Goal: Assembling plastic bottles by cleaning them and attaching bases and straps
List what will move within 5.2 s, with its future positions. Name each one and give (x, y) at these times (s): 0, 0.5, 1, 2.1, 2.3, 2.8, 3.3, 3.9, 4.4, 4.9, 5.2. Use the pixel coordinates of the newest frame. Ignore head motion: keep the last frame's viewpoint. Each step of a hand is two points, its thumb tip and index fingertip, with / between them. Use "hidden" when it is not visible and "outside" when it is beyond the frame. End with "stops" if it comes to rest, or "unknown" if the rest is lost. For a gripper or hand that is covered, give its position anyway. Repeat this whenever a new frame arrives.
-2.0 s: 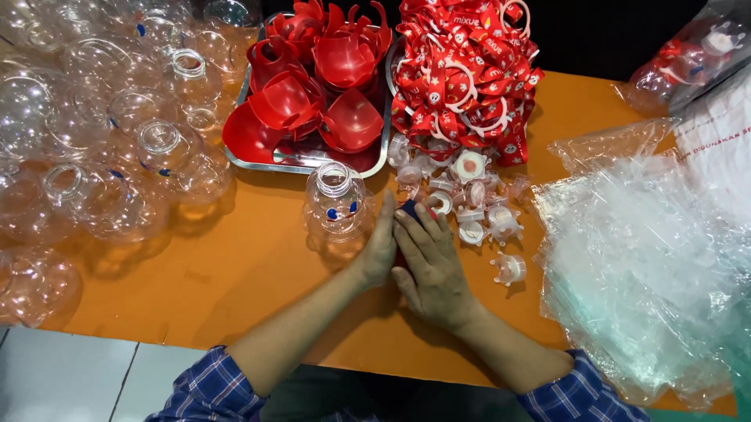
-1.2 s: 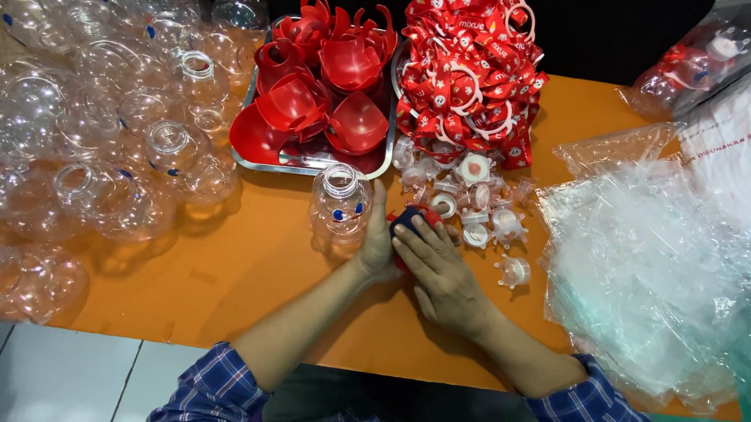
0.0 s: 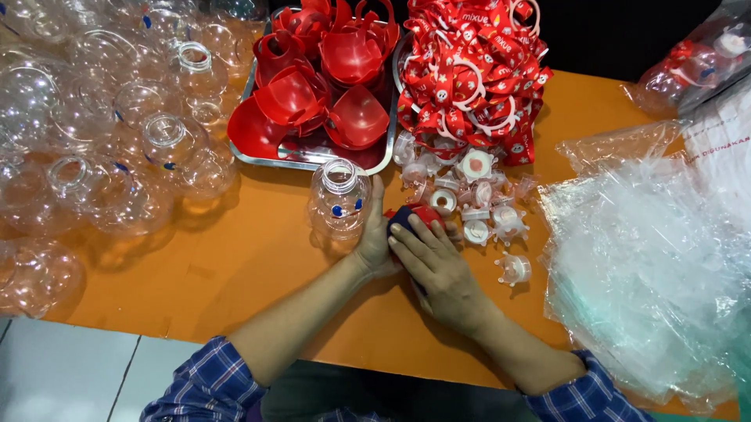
red plastic bottle shell: (413, 233) (413, 240) (413, 232) (416, 237) (419, 234) (428, 234) (428, 232) (422, 229) (419, 232) (418, 233) (424, 244)
dark blue cloth: (400, 222) (426, 217) (426, 243) (438, 217) (418, 232) (421, 225) (422, 225) (420, 245) (427, 251) (440, 242) (440, 235)
left hand: (373, 178)/(447, 212) (383, 184)/(446, 208) (376, 178)/(438, 207) (390, 183)/(440, 196) (388, 187)/(450, 202) (405, 197)/(453, 214) (406, 198)/(458, 209) (383, 192)/(450, 201) (382, 181)/(450, 203) (391, 186)/(442, 204) (407, 207)/(450, 216)
right hand: (401, 269)/(389, 238) (429, 251)/(416, 227) (428, 265)/(425, 263) (443, 240)/(429, 217) (422, 254)/(409, 233) (420, 253)/(409, 234) (422, 252)/(410, 233) (426, 266)/(415, 261) (433, 267)/(437, 272) (445, 260)/(439, 263) (448, 254)/(435, 242)

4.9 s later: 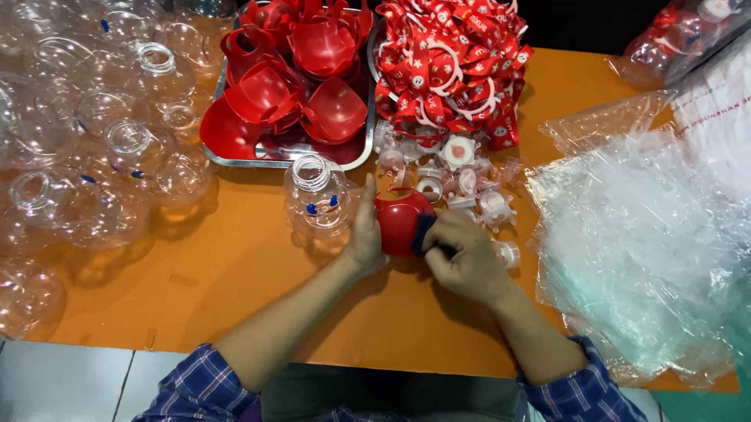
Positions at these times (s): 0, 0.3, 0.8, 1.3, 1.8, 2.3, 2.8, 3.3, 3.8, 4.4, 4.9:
red plastic bottle shell: (402, 224) (409, 235) (414, 234) (426, 244) (410, 233) (421, 257) (421, 254) (422, 258) (426, 252) (409, 248) (413, 249)
dark blue cloth: (425, 231) (423, 224) (442, 214) (437, 216) (425, 220) (404, 218) (403, 214) (408, 216) (422, 209) (420, 222) (422, 219)
left hand: (371, 177)/(425, 192) (389, 198)/(435, 204) (435, 257)/(432, 239) (446, 272)/(451, 257) (434, 251)/(440, 233) (438, 271)/(450, 255) (446, 269)/(454, 257) (455, 273)/(458, 265) (449, 275)/(455, 264) (402, 213)/(440, 218) (408, 226)/(437, 240)
right hand: (431, 249)/(425, 253) (433, 243)/(418, 232) (448, 222)/(434, 211) (450, 217)/(430, 211) (442, 237)/(422, 231) (423, 233)/(401, 236) (427, 229)/(399, 232) (426, 233)/(402, 227) (448, 220)/(430, 207) (431, 246)/(414, 231) (437, 246)/(418, 235)

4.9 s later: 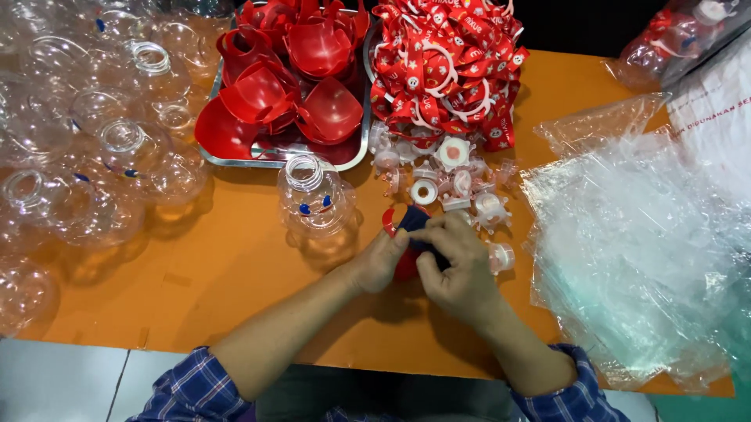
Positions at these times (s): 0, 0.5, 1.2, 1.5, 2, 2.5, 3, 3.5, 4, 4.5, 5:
red plastic bottle shell: (406, 252) (410, 260) (406, 246) (402, 242) (398, 243) (404, 244) (402, 243) (400, 242) (398, 231) (398, 228) (398, 241)
dark blue cloth: (414, 223) (405, 226) (418, 217) (404, 233) (408, 222) (418, 212) (402, 226) (399, 233) (391, 265) (391, 250) (399, 225)
left hand: (401, 229)/(431, 243) (436, 283)/(430, 286) (395, 221)/(434, 217) (395, 207)/(441, 211) (379, 188)/(430, 210) (380, 200)/(437, 219) (377, 194)/(433, 221) (371, 186)/(425, 216) (361, 177)/(423, 209) (367, 181)/(426, 213) (377, 186)/(423, 207)
right hand: (429, 249)/(410, 238) (415, 248)/(399, 233) (434, 236)/(415, 216) (412, 256)/(395, 236) (416, 247)/(400, 229) (423, 238)/(408, 218) (411, 249)/(392, 230) (409, 259)/(394, 247) (400, 271)/(403, 280) (406, 260)/(395, 260) (406, 247)/(391, 230)

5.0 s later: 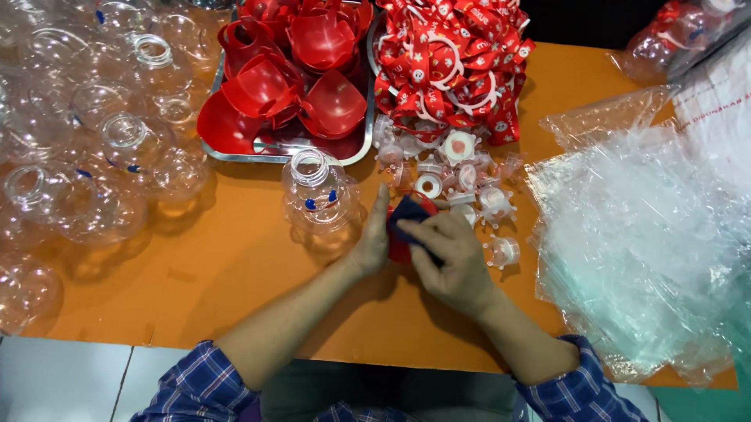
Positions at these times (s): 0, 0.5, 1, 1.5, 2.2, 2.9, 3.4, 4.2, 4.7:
red plastic bottle shell: (407, 234) (410, 230) (410, 231) (412, 232) (407, 223) (406, 224) (406, 219) (403, 221) (411, 227)
dark blue cloth: (408, 219) (438, 213) (410, 220) (438, 207) (442, 221) (446, 226) (419, 251) (439, 220) (440, 204)
left hand: (386, 179)/(432, 201) (385, 185)/(431, 205) (397, 198)/(436, 216) (396, 188)/(434, 197) (374, 172)/(427, 190) (375, 173)/(420, 193) (376, 173)/(420, 191) (366, 170)/(428, 188) (376, 179)/(432, 196)
right hand: (415, 241)/(401, 224) (438, 225)/(429, 202) (415, 247)/(402, 222) (441, 222)/(431, 199) (440, 240)/(437, 227) (440, 234)/(440, 223) (418, 257)/(412, 249) (440, 234)/(436, 222) (438, 220)/(430, 203)

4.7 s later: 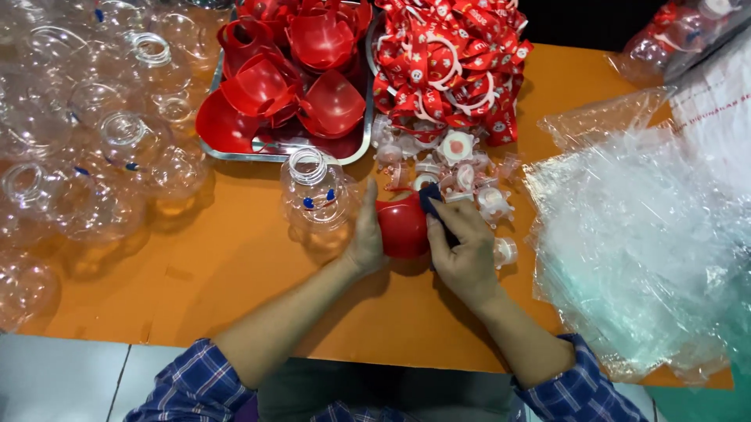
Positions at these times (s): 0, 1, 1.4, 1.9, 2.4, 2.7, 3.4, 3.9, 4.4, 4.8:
red plastic bottle shell: (404, 226) (406, 239) (407, 240) (410, 241) (414, 248) (407, 245) (407, 221) (405, 224) (403, 235) (401, 225)
dark blue cloth: (432, 203) (419, 204) (413, 206) (412, 205) (419, 209) (410, 210) (398, 239) (398, 246) (422, 209) (399, 245)
left hand: (368, 179)/(424, 196) (385, 187)/(435, 205) (387, 191)/(427, 196) (397, 195)/(432, 205) (394, 201)/(440, 225) (384, 186)/(433, 199) (362, 170)/(443, 200) (360, 174)/(433, 208) (370, 181)/(423, 207) (363, 174)/(416, 201)
right hand: (431, 219)/(422, 202) (428, 230)/(414, 205) (423, 226)/(410, 202) (430, 223)/(411, 202) (439, 213)/(416, 204) (427, 228)/(410, 207) (399, 268)/(377, 251) (406, 268)/(385, 271) (432, 228)/(421, 203) (407, 263)/(396, 248)

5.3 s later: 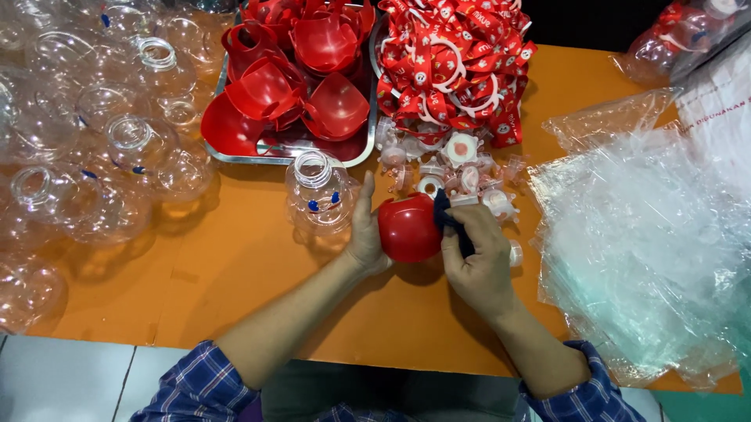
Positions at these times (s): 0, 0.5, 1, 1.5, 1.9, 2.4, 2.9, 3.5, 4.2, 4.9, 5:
dark blue cloth: (447, 218) (398, 241) (432, 217) (432, 225) (402, 233) (443, 219) (440, 219) (400, 230) (444, 241) (472, 219) (469, 221)
left hand: (368, 173)/(425, 200) (377, 177)/(425, 194) (373, 177)/(425, 196) (380, 178)/(432, 197) (390, 176)/(435, 197) (389, 186)/(437, 207) (396, 194)/(441, 204) (385, 195)/(437, 204) (376, 176)/(439, 203) (432, 231)/(438, 211) (429, 227)/(434, 211)
right hand: (453, 228)/(443, 218) (411, 254)/(399, 241) (441, 229)/(428, 211) (440, 226)/(433, 215) (412, 245)/(401, 229) (449, 220)/(440, 209) (445, 220)/(439, 214) (404, 245)/(399, 234) (449, 245)/(451, 243) (454, 243)/(447, 228) (448, 247)/(442, 231)

